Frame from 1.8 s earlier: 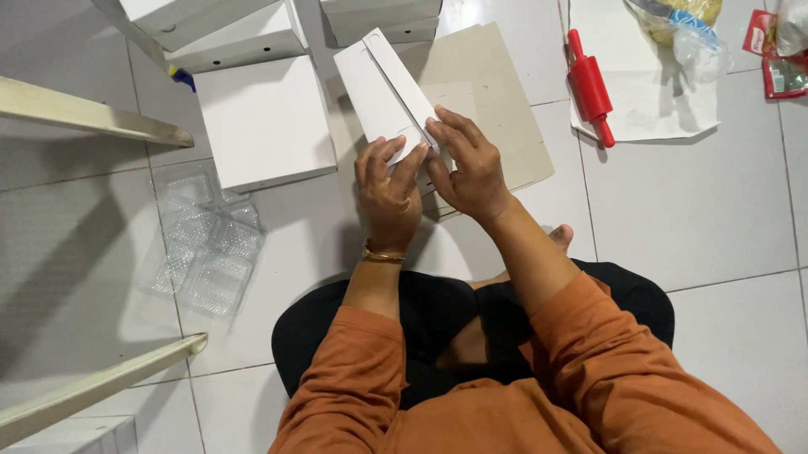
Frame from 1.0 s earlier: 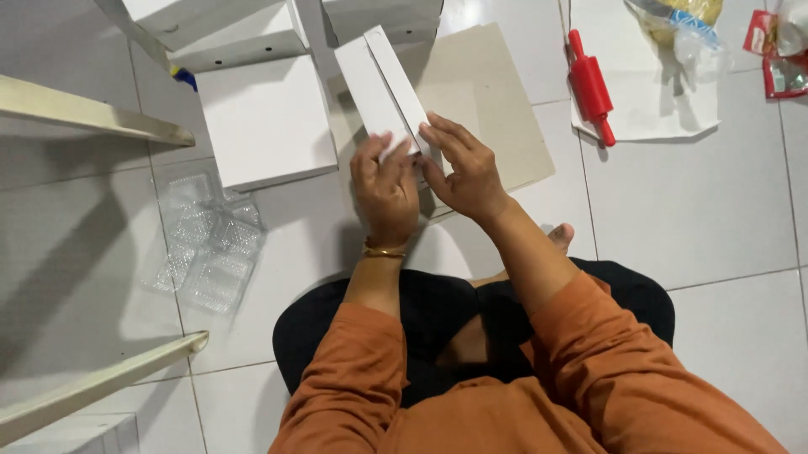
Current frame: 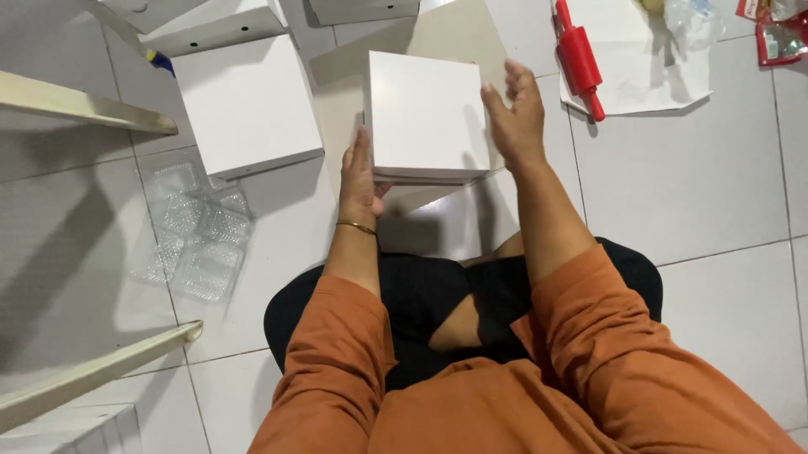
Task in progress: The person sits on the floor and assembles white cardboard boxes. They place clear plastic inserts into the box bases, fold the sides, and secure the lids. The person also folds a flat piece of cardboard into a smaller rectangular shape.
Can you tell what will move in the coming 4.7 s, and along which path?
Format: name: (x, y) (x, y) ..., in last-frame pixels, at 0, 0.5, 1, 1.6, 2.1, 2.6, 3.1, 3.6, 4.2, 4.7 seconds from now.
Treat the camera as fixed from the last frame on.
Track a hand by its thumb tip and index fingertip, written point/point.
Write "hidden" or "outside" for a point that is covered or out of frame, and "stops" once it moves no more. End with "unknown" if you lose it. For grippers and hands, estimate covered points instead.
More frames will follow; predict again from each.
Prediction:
white cardboard box: (427, 116) (421, 115) (407, 123) (444, 108) (414, 104) (393, 115) (407, 92) (408, 96) (412, 85) (411, 84)
left hand: (362, 128)/(365, 136) (363, 128)/(369, 133) (372, 129)/(331, 109) (401, 166)/(356, 105) (335, 124)/(330, 111) (370, 130)/(356, 115) (375, 136)/(353, 112) (367, 126)/(353, 116) (373, 130)/(355, 113) (375, 154)/(361, 124)
right hand: (487, 85)/(506, 62) (476, 109)/(459, 123) (472, 178)/(459, 102) (470, 156)/(480, 76) (471, 102)/(463, 96) (488, 93)/(481, 92) (482, 82)/(469, 83) (455, 115)/(475, 68) (457, 98)/(478, 62) (473, 101)/(482, 78)

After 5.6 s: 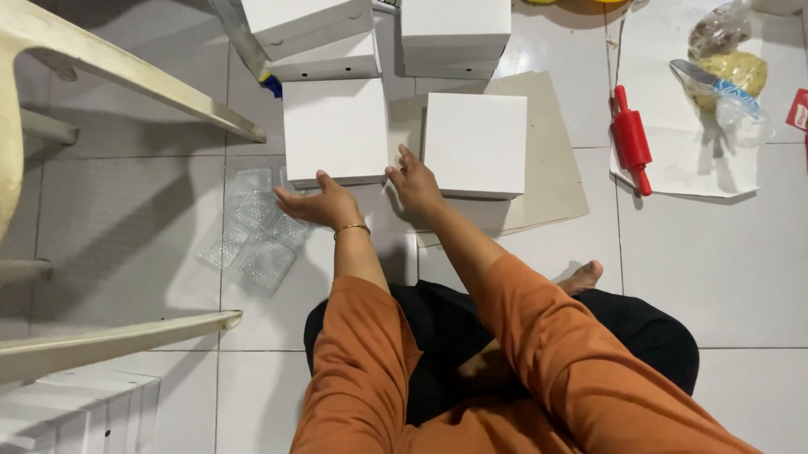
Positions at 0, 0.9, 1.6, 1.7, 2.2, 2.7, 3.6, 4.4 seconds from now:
white cardboard box: (335, 131) (340, 129) (420, 137) (431, 135) (442, 129) (465, 58) (456, 4) (456, 4)
left hand: (318, 175)/(276, 193) (362, 163)/(362, 175) (393, 172)/(372, 175) (407, 173)/(387, 169) (415, 167)/(393, 163) (416, 119)/(389, 105) (459, 159)/(439, 152) (407, 194)/(402, 201)
right hand: (388, 168)/(403, 146) (386, 158)/(394, 161) (466, 169)/(468, 170) (473, 166)/(478, 167) (485, 162)/(485, 162) (513, 123)/(509, 116) (509, 136)/(511, 133) (445, 166)/(442, 162)

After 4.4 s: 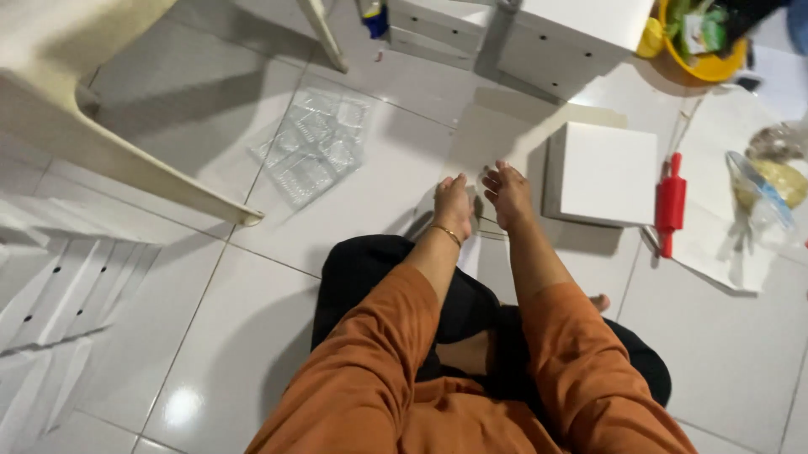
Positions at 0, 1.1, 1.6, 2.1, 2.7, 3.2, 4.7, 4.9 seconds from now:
white cardboard box: (603, 174) (603, 174) (603, 174) (603, 174) (603, 174) (621, 172) (634, 103) (671, 27)
clear plastic compartment inserts: (312, 143) (308, 155) (317, 139) (439, 133) (519, 138) (512, 125) stops
left hand: (462, 173)/(448, 181) (340, 177)/(353, 188) (327, 166)/(343, 177) (438, 171)/(426, 170) (479, 162)/(460, 172) (540, 191)/(543, 212) (553, 144)/(535, 106) (569, 84)/(547, 44)
right hand: (503, 163)/(498, 160) (357, 163)/(381, 136) (371, 160)/(378, 146) (479, 168)/(483, 157) (522, 186)/(532, 180) (622, 166)/(649, 161) (633, 164)/(653, 151) (667, 94)/(693, 77)

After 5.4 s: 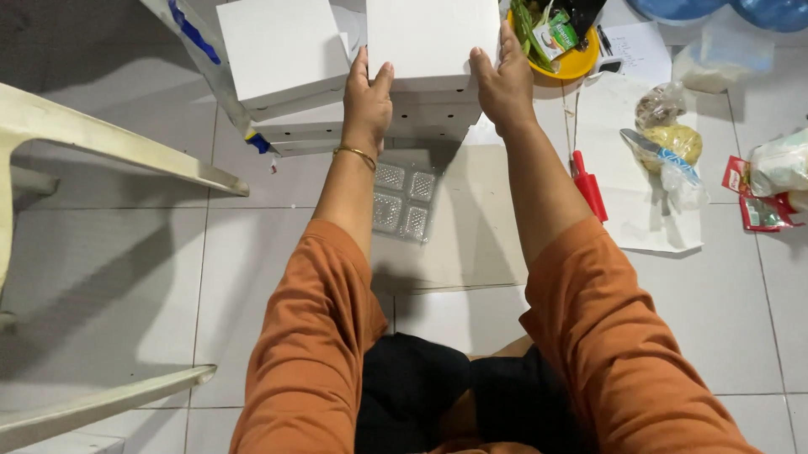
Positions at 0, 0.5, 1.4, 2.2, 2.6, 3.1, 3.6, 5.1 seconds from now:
white cardboard box: (432, 32) (434, 79) (434, 79) (434, 79) hidden hidden hidden hidden
clear plastic compartment inserts: (403, 199) (403, 199) (403, 199) (387, 215) (375, 215) (316, 217) (311, 205) (311, 205)
small flat cardboard piece: (436, 240) (436, 240) (436, 240) (436, 240) (436, 240) (419, 228) (433, 219) (437, 246)
left hand: (388, 61)/(361, 47) (387, 114)/(365, 99) (357, 246)/(349, 235) (361, 233)/(327, 247) (347, 243)/(353, 244) (321, 249)/(327, 248) (366, 231)/(366, 241) (418, 273)/(426, 274)
right hand: (476, 48)/(506, 20) (501, 104)/(532, 78) (431, 239)/(444, 225) (427, 230)/(427, 223) (450, 235)/(461, 221) (426, 278)/(427, 261) (453, 264)/(451, 259) (444, 275)/(448, 280)

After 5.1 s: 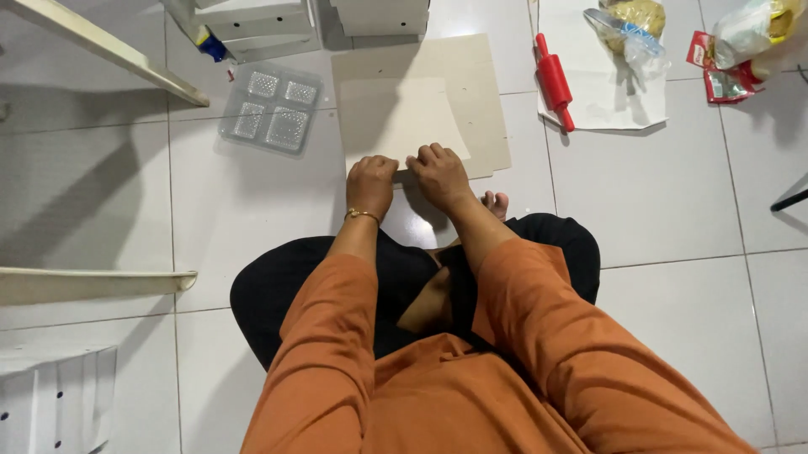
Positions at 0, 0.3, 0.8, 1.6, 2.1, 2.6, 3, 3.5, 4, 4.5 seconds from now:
left hand: (388, 172)/(396, 172) (382, 182)/(389, 185) (387, 183)/(388, 183) (386, 174)/(371, 167) (384, 174)/(356, 163) (383, 174)/(358, 163) (376, 176)/(356, 164) (363, 182)/(352, 170) (359, 184)/(350, 174) (360, 187)/(350, 178)
right hand: (411, 162)/(415, 168) (418, 178)/(416, 178) (419, 179)/(424, 180) (421, 168)/(431, 161) (392, 188)/(389, 170) (388, 204)/(390, 175) (406, 196)/(411, 170) (431, 189)/(440, 168) (432, 194)/(441, 170) (436, 199)/(440, 172)

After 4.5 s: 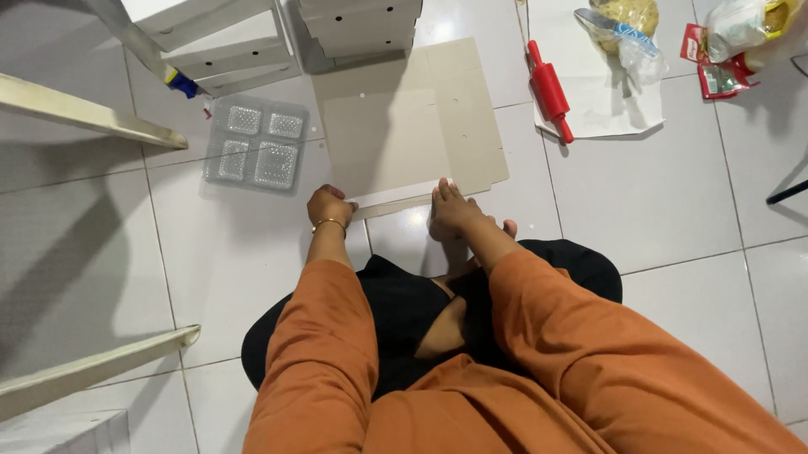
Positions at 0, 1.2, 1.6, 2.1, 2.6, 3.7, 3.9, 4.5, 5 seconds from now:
small flat cardboard piece: (385, 146) (454, 114) (414, 146) (412, 134) (414, 141) (405, 137) stops
left hand: (355, 212)/(345, 203) (414, 178)/(388, 148) (378, 158)/(392, 148) (371, 188)/(365, 165) (389, 191)/(387, 198) (387, 182)/(369, 180) (386, 183)/(369, 182) stops
right hand: (436, 223)/(437, 191) (452, 165)/(459, 157) (389, 203)/(413, 168) (429, 160)/(431, 166) (429, 190)/(429, 193) (388, 220)/(391, 185) (399, 217)/(407, 183) (429, 205)/(439, 173) (432, 207)/(448, 169)

